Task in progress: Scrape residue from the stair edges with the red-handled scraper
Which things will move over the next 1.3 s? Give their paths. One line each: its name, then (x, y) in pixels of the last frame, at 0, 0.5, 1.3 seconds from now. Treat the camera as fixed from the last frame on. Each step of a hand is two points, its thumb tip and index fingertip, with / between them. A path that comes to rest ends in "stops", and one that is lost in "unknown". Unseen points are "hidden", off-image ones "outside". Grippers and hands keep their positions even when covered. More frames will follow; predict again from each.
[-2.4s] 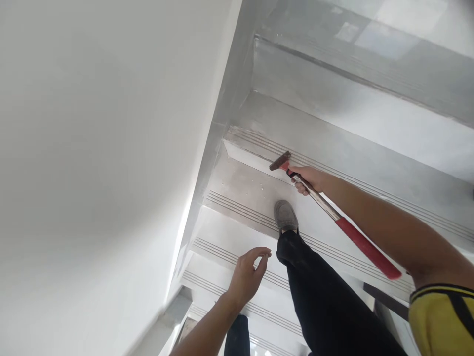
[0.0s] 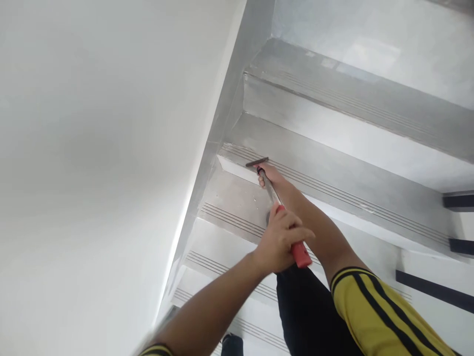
red-handled scraper: (272, 194) (276, 187) (274, 184)
left hand: (309, 247)/(316, 242) (312, 238)/(318, 234) (319, 217)/(325, 212)
right hand: (261, 166)/(256, 169) (263, 162)/(259, 166) (252, 161)/(251, 166)

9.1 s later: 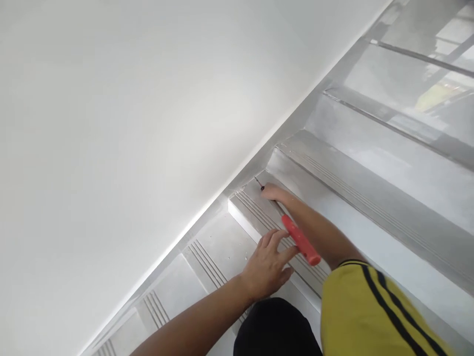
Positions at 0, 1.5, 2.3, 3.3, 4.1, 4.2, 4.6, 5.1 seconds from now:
red-handled scraper: (281, 213) (282, 219) (271, 213) (271, 204) (278, 213) (269, 205) (297, 234) (292, 233)
left hand: (289, 268)/(301, 250) (283, 248)/(278, 244) (269, 245)/(261, 231) (243, 275)/(245, 273) (224, 274)/(226, 274) (228, 277)/(230, 277) (226, 275)/(229, 276) (238, 275)/(239, 274)
right hand: (263, 197)/(262, 195) (283, 187)/(284, 184) (271, 186)/(274, 188) (269, 175)/(269, 176) (273, 184)/(274, 184) (268, 179)/(268, 179) (294, 203)/(294, 205) (282, 203)/(286, 202)

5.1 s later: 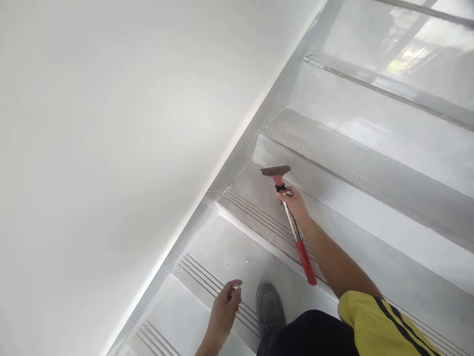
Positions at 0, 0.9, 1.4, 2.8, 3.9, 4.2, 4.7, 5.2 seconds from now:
red-handled scraper: (293, 226) (303, 209) (303, 216) (261, 184) (274, 197) (292, 209) (280, 196) (292, 200)
left hand: (240, 287)/(242, 283) (224, 313)/(226, 316) (219, 265)/(217, 255) (230, 269)/(223, 259) stops
right hand: (277, 195)/(282, 193) (286, 178)/(286, 176) (292, 184)/(294, 183) (260, 162)/(261, 164) (263, 170)/(266, 170) (273, 177)/(278, 177) (267, 169)/(272, 167) (271, 171)/(276, 170)

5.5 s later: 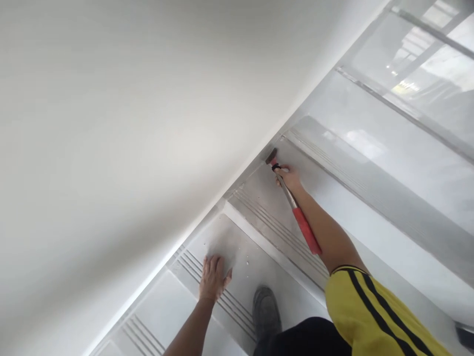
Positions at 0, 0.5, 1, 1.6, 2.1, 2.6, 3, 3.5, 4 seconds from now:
red-handled scraper: (290, 198) (314, 220) (349, 260) (366, 274) (355, 261) (324, 216) (324, 222) (315, 220) (343, 239)
right hand: (277, 170)/(282, 168) (297, 186)/(299, 185) (334, 217)/(333, 216) (348, 226)/(346, 225) (334, 216)/(332, 215) (310, 181)/(309, 180) (312, 183)/(313, 185) (306, 179)/(308, 182) (323, 196)/(322, 195)

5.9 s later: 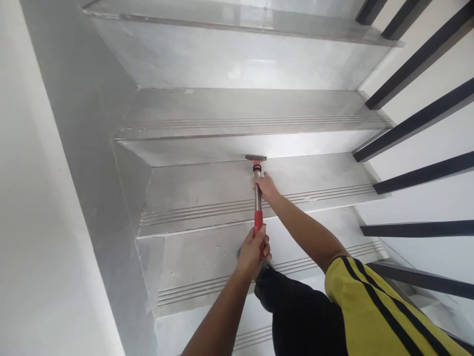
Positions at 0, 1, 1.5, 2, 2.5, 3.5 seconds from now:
red-handled scraper: (258, 203) (250, 190) (246, 188) (249, 201) (248, 196) (236, 205)
left hand: (266, 227)/(269, 228) (259, 208)/(261, 212) (250, 209)/(256, 212) (255, 227)/(255, 232) (247, 216)/(250, 233) (232, 218)/(239, 236)
right hand: (252, 181)/(254, 172) (244, 166)/(247, 170) (241, 168)/(244, 172) (248, 171)/(250, 175) (249, 171)/(251, 172) (235, 174)/(236, 171)

